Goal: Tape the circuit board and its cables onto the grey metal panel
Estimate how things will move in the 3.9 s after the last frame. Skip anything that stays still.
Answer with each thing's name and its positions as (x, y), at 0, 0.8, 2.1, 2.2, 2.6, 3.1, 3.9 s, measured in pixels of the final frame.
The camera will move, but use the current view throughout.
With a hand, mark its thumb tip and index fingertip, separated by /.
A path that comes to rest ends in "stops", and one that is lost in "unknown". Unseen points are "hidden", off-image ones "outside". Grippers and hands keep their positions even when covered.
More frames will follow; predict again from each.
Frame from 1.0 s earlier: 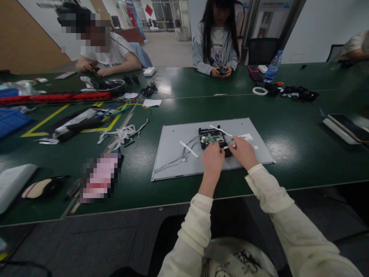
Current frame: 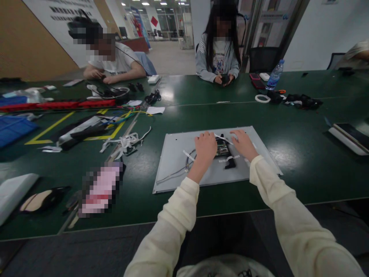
grey metal panel: (213, 158) (213, 158) (214, 157) (214, 157) (228, 148) (252, 144) (281, 139)
circuit board with grey cables and tape strips: (219, 148) (219, 148) (219, 148) (219, 148) (227, 140) (249, 133) (281, 132)
left hand: (214, 139)/(213, 139) (222, 145)/(222, 139) (195, 135)/(197, 130) (196, 136)/(197, 130) (196, 137)/(198, 132) (200, 137)/(201, 135) (205, 143)/(207, 144)
right hand: (234, 138)/(230, 134) (227, 146)/(224, 139) (204, 190)/(195, 176) (204, 188)/(195, 175) (207, 164)/(204, 153) (222, 144)/(223, 134) (250, 128)/(254, 123)

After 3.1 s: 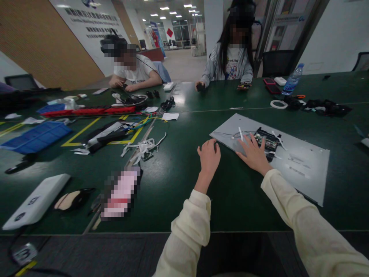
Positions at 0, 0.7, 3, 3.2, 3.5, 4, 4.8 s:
grey metal panel: (273, 154) (307, 150) stops
circuit board with grey cables and tape strips: (268, 141) (304, 141) hidden hidden hidden (312, 122) (254, 136)
left hand: (217, 145)/(218, 142) (222, 151)/(224, 151) (227, 156)/(229, 159) (227, 156)/(229, 159) (228, 156)/(229, 159) (227, 156)/(230, 159) (219, 144)/(219, 138)
right hand: (239, 152)/(240, 141) (268, 135)/(273, 130) unknown

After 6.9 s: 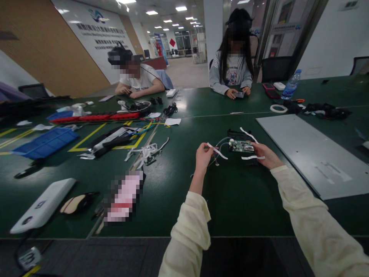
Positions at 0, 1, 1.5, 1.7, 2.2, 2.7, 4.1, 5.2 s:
grey metal panel: (311, 152) (311, 152) (311, 152) (311, 152) (311, 152) (313, 150) (243, 178) (237, 172)
circuit board with grey cables and tape strips: (242, 146) (241, 147) (231, 155) (232, 157) (233, 157) (234, 157) (236, 163) (235, 165)
left hand: (214, 147)/(212, 147) (217, 152)/(215, 150) (224, 149)/(220, 137) (237, 160)/(235, 149) (237, 165)/(236, 152) (240, 165)/(236, 152) (239, 175)/(237, 159) (215, 174)/(213, 162)
right hand: (251, 144)/(247, 143) (250, 144)/(246, 143) (239, 151)/(237, 150) (239, 152)/(238, 152) (279, 140)/(282, 136) (295, 148)/(302, 144) (276, 174)/(275, 163) (275, 167)/(273, 155)

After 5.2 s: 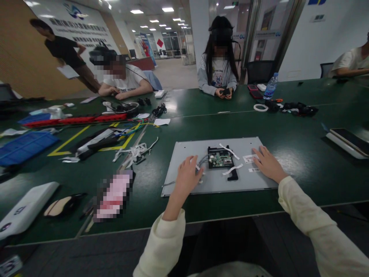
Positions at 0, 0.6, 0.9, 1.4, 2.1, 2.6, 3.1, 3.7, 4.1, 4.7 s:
left hand: (202, 168)/(199, 157) (196, 180)/(195, 172) (196, 180)/(196, 171) (167, 187)/(168, 183) (187, 183)/(186, 172) (194, 179)/(198, 172) (193, 179)/(197, 172) (229, 163)/(227, 151) (230, 160)/(224, 149) (226, 150)/(225, 146)
right hand: (255, 159)/(254, 149) (255, 159)/(254, 149) (255, 159)/(254, 150) (255, 159)/(254, 150) (255, 159)/(254, 150) (253, 159)/(253, 149) (252, 158)/(252, 149) (251, 157)/(252, 148) (252, 157)/(251, 148) (247, 155)/(243, 152)

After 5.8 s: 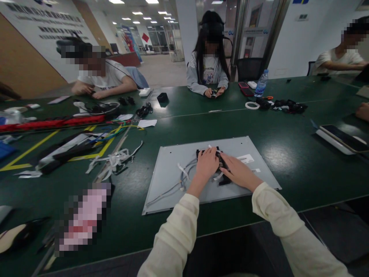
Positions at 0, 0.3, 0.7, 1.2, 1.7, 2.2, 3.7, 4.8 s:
left hand: (215, 157)/(217, 150) (215, 157)/(218, 151) (218, 155)/(220, 153) (218, 156)/(220, 152) (218, 156)/(219, 152) (218, 156)/(217, 148) (214, 172)/(218, 162) (222, 188)/(224, 175)
right hand: (221, 170)/(219, 155) (222, 169)/(219, 155) (223, 169)/(220, 156) (224, 169)/(221, 156) (228, 172)/(225, 160) (235, 174)/(228, 166) (227, 170)/(231, 172) (233, 171)/(231, 171)

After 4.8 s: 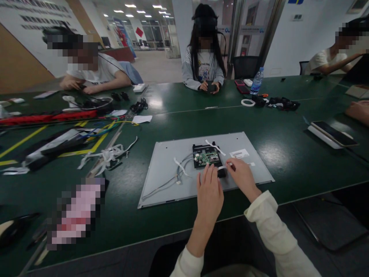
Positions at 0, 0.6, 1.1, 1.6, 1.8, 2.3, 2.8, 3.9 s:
left hand: (217, 181)/(219, 169) (227, 185)/(223, 171) (227, 185)/(223, 170) (223, 183)/(220, 170) (215, 182)/(215, 170) (175, 160)/(172, 154) (172, 160)/(174, 160) (171, 164)/(176, 159)
right hand: (228, 165)/(226, 165) (228, 166)/(227, 167) (227, 166)/(227, 164) (232, 167)/(231, 167) (234, 166)/(231, 164) (194, 183)/(193, 176) (192, 176)/(191, 176) (190, 180)/(189, 181)

